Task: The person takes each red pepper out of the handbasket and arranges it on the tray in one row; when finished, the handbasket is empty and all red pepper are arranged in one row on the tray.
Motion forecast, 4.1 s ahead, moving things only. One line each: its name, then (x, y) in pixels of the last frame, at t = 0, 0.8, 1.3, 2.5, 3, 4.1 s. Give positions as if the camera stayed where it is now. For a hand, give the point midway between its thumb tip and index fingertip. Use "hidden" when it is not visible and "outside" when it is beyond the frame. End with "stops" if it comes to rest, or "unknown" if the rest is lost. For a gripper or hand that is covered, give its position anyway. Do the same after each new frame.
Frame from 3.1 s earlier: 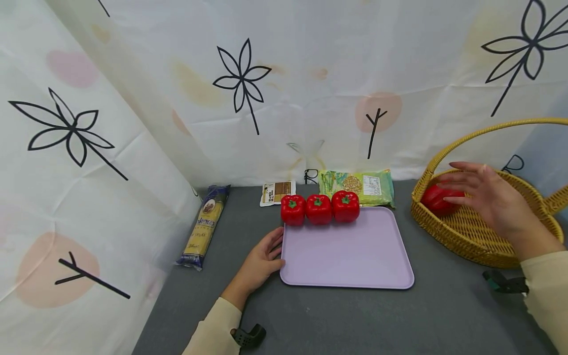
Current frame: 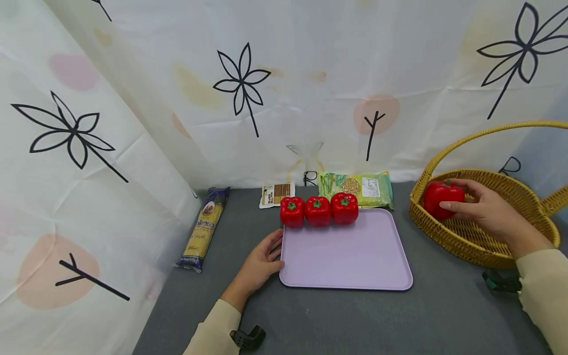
red bell pepper: (444, 199) (447, 196) (433, 198) (378, 216) (377, 209) (374, 208)
right hand: (448, 192) (450, 192) (437, 195) (379, 213) (378, 207) (376, 204)

